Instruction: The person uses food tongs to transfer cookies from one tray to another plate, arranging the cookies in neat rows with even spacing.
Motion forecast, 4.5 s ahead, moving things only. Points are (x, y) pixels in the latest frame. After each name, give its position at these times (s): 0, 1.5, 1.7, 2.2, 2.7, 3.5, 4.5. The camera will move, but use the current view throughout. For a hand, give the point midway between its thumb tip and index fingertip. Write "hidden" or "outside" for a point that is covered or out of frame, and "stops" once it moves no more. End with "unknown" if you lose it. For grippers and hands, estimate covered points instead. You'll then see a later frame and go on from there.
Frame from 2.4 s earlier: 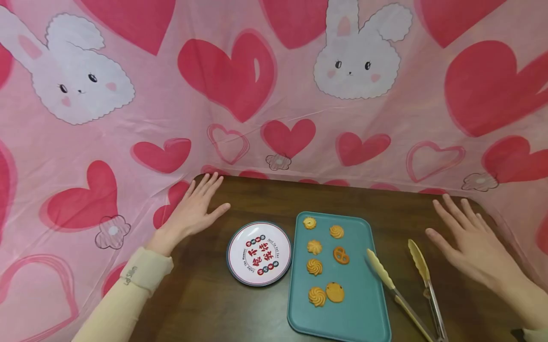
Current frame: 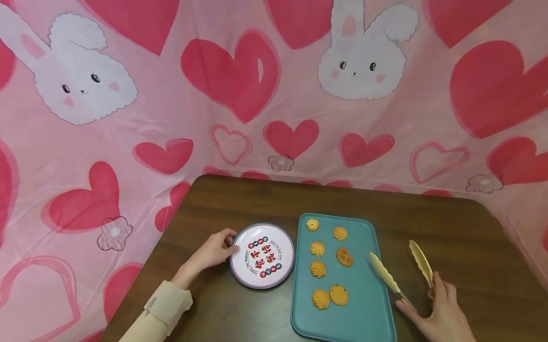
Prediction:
yellow-tipped metal tongs: (417, 298) (379, 244) (376, 243) (375, 243) (374, 241) (347, 231) (301, 233)
swirl butter cookie: (340, 234) (340, 234) (340, 234) (341, 230) (340, 229) (311, 223) (267, 230)
right hand: (425, 289) (375, 245) (372, 244) (371, 245) (370, 243) (340, 232) (293, 237)

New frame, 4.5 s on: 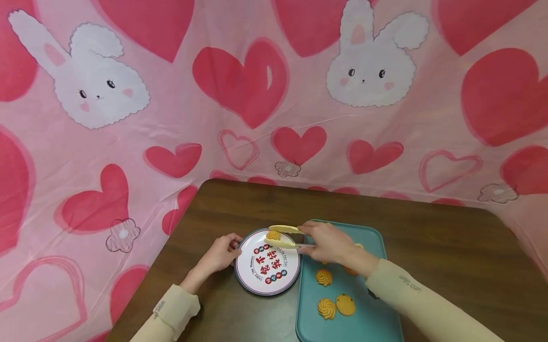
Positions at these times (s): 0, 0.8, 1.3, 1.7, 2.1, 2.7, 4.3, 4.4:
yellow-tipped metal tongs: (307, 239) (294, 244) (294, 244) (313, 237) (344, 239) (376, 257) (392, 282) (392, 282)
swirl butter cookie: (273, 236) (262, 240) stops
right hand: (299, 243) (286, 247) (286, 246) (305, 239) (338, 239) (371, 258) (386, 284) (387, 284)

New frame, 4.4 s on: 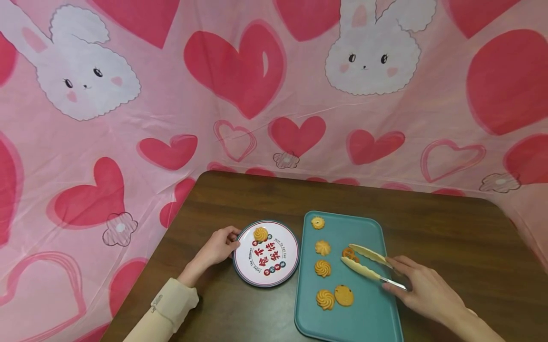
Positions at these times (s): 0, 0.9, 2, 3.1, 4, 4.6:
yellow-tipped metal tongs: (391, 275) (386, 265) (339, 245) (311, 239) stops
pretzel-shaped cookie: (350, 255) (344, 248) (302, 234) (279, 235) stops
right hand: (386, 277) (381, 268) (334, 246) (305, 243) stops

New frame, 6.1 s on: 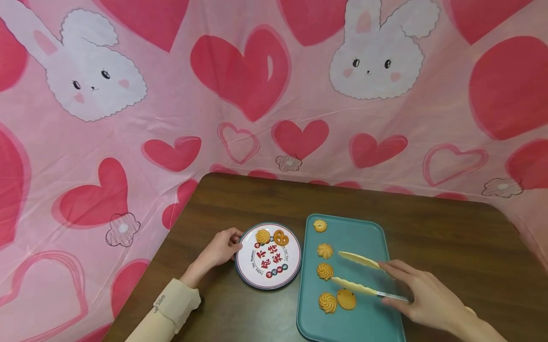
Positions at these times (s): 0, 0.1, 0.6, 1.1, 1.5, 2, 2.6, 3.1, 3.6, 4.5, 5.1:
yellow-tipped metal tongs: (389, 283) (391, 290) (399, 308) (398, 309) (398, 308) (398, 307) (392, 290) (365, 270) (341, 255) (301, 245) (290, 247)
flat round cookie: (346, 298) (346, 298) (346, 298) (346, 298) (346, 299) (347, 297) (341, 282) (318, 267) (295, 256) (261, 251) (253, 252)
right hand: (381, 287) (384, 294) (392, 312) (391, 315) (391, 315) (391, 314) (384, 297) (359, 275) (333, 261) (292, 252) (281, 252)

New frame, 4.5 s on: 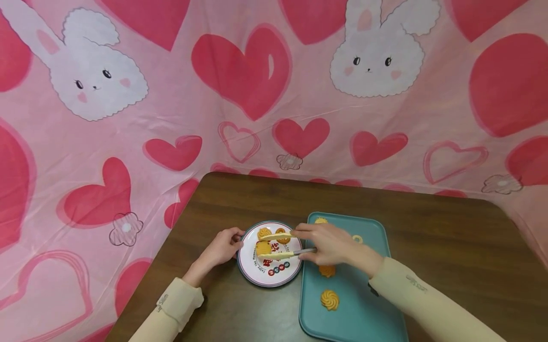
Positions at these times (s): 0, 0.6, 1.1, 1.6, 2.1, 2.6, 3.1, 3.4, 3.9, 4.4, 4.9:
yellow-tipped metal tongs: (303, 243) (292, 245) (289, 245) (289, 245) (289, 245) (298, 237) (331, 224) (347, 225) (358, 231) stops
flat round cookie: (263, 249) (255, 251) stops
right hand: (295, 250) (283, 250) (280, 250) unknown

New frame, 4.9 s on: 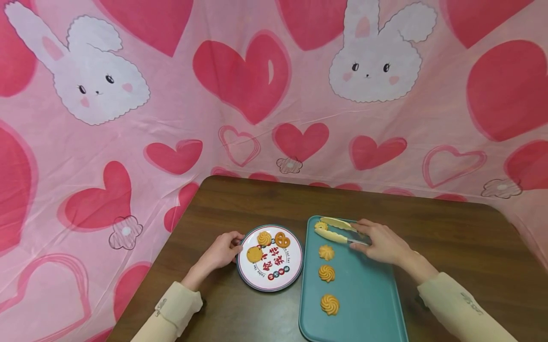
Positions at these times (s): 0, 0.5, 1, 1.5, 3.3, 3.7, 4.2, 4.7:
yellow-tipped metal tongs: (359, 237) (358, 235) (347, 234) (329, 240) (312, 256) (312, 256) (313, 253) (329, 243)
small pale ring cookie: (321, 227) (320, 226) (307, 226) (288, 237) (273, 256) stops
right hand: (352, 239) (352, 237) (341, 237) (321, 244) (303, 259) (303, 259) (304, 257) (321, 247)

